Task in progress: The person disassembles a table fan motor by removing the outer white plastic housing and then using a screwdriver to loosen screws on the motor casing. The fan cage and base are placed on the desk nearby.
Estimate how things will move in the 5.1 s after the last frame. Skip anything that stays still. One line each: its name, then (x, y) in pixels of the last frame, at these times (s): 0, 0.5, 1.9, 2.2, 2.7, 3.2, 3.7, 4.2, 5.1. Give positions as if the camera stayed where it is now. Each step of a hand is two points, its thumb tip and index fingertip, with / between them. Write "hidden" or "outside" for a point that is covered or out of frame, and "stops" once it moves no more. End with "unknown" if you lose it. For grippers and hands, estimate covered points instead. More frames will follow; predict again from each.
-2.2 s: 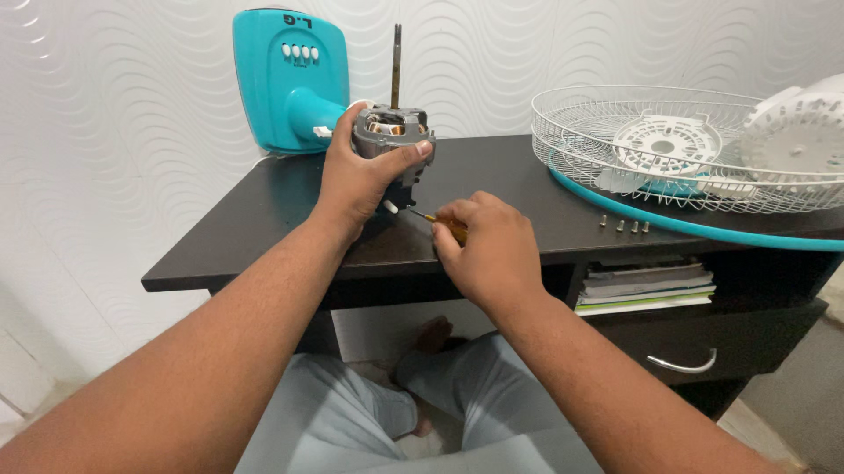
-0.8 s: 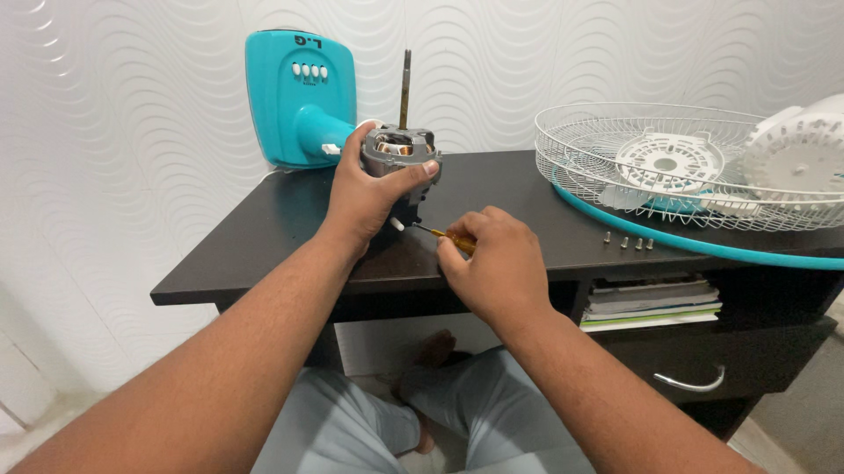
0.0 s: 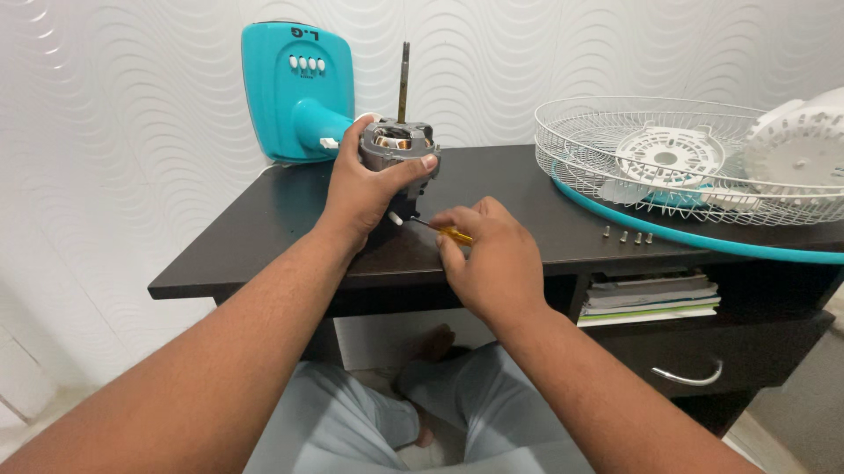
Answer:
yellow-handled screwdriver: (446, 230) (445, 232) (443, 235) (436, 231) (436, 235) (439, 235) (438, 234) (455, 215) (442, 188)
right hand: (442, 239)/(443, 223) (441, 241)/(445, 229) (439, 244)/(445, 232) (442, 232)/(449, 237) (443, 243)/(449, 242) (446, 243)/(444, 236) (445, 240)/(447, 235) (467, 223)/(468, 213) (415, 223)/(440, 205)

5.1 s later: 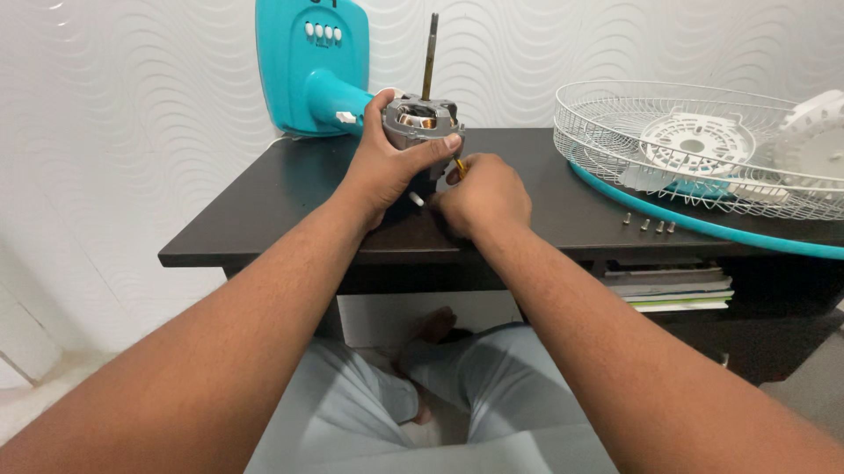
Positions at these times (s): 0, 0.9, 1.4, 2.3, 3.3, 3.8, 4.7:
yellow-handled screwdriver: (460, 167) (459, 166) (552, 156) (711, 208) (724, 211) (730, 209) (694, 205)
right hand: (431, 203)/(457, 186) (427, 203)/(458, 187) (535, 170)/(546, 171) (693, 225)/(713, 231) (710, 235)/(723, 228) (714, 235)/(724, 224) (669, 235)/(678, 217)

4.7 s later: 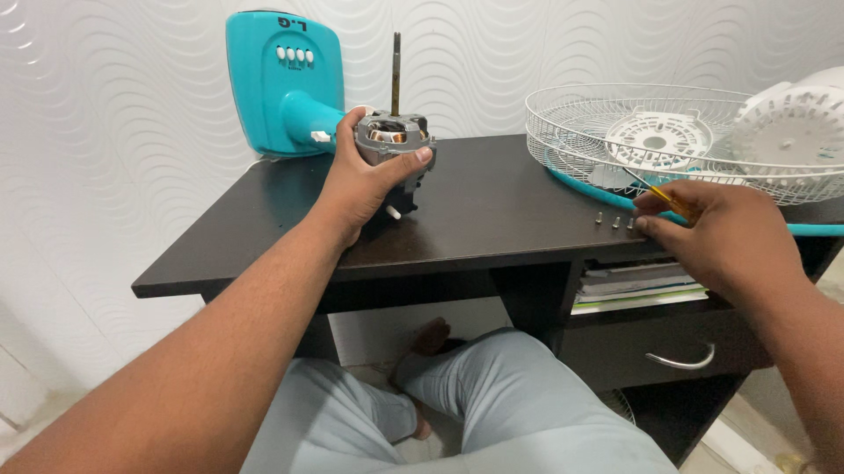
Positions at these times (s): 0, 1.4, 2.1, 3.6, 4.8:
yellow-handled screwdriver: (663, 196) (677, 186) (686, 190) (636, 185) (642, 186)
right hand: (642, 228)/(649, 210) (650, 217)/(665, 199) (667, 225)/(679, 211) (624, 216)/(642, 185) (628, 221)/(641, 196)

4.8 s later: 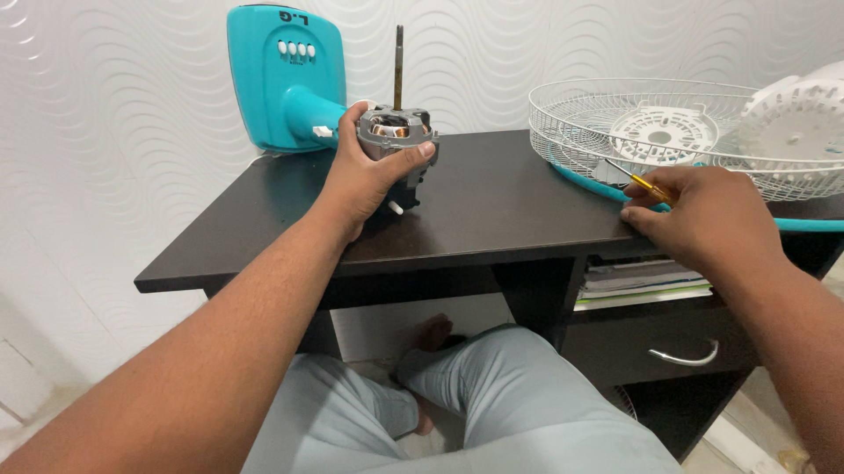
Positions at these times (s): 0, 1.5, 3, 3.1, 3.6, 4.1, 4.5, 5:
yellow-handled screwdriver: (644, 184) (644, 185) (725, 131) (698, 150) (687, 164) (666, 179) (650, 177) (637, 188)
right hand: (629, 219)/(642, 194) (645, 215)/(656, 184) (687, 161)/(698, 168) (671, 177)/(682, 179) (667, 189)/(686, 181) (657, 201)/(669, 187) (651, 207)/(663, 173) (645, 218)/(645, 180)

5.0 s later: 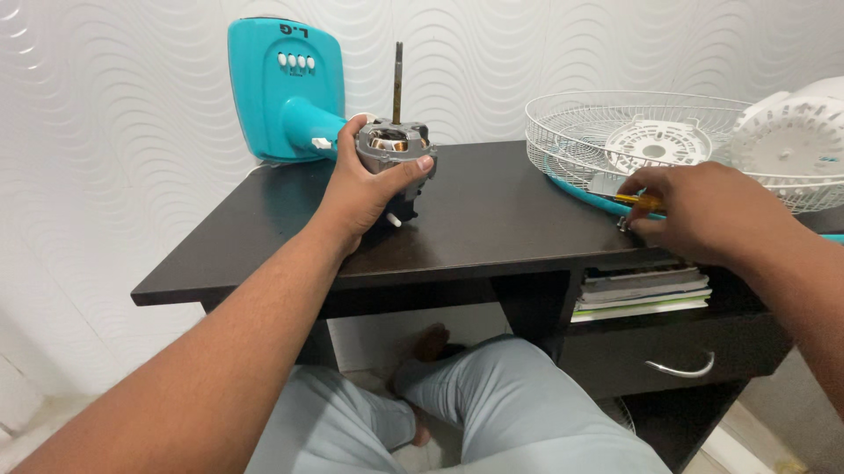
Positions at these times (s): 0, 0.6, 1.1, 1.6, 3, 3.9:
yellow-handled screwdriver: (630, 199) (686, 205) (673, 200) (669, 199) (670, 201) (663, 200)
right hand: (639, 228)/(638, 191) (669, 236)/(688, 226) (648, 234)/(660, 221) (642, 232)/(653, 222) (650, 228)/(652, 216) (646, 230)/(646, 211)

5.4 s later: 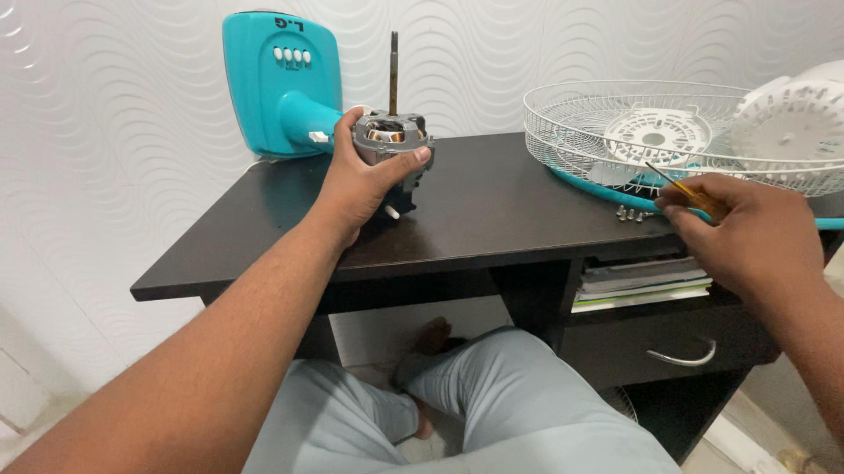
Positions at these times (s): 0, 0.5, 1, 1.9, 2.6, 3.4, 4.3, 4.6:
yellow-handled screwdriver: (686, 191) (662, 193) (710, 142) (623, 183) (625, 195) (503, 172) (661, 78) hidden
exposed fan motor with teal base: (393, 146) (393, 147) (394, 147) (394, 145) (394, 145) (395, 147) (412, 156) (415, 159)
left hand: (425, 156)/(357, 112) (424, 158)/(359, 114) (424, 157)/(359, 113) (424, 156)/(361, 112) (425, 156)/(359, 112) (422, 165)/(372, 109) (389, 150)/(392, 116) (388, 145)/(393, 119)
right hand: (674, 220)/(681, 202) (656, 222)/(669, 204) (690, 170)/(688, 170) (640, 196)/(639, 174) (642, 204)/(635, 190) (523, 185)/(494, 198) (620, 36)/(632, 62) (602, 131)/(632, 133)

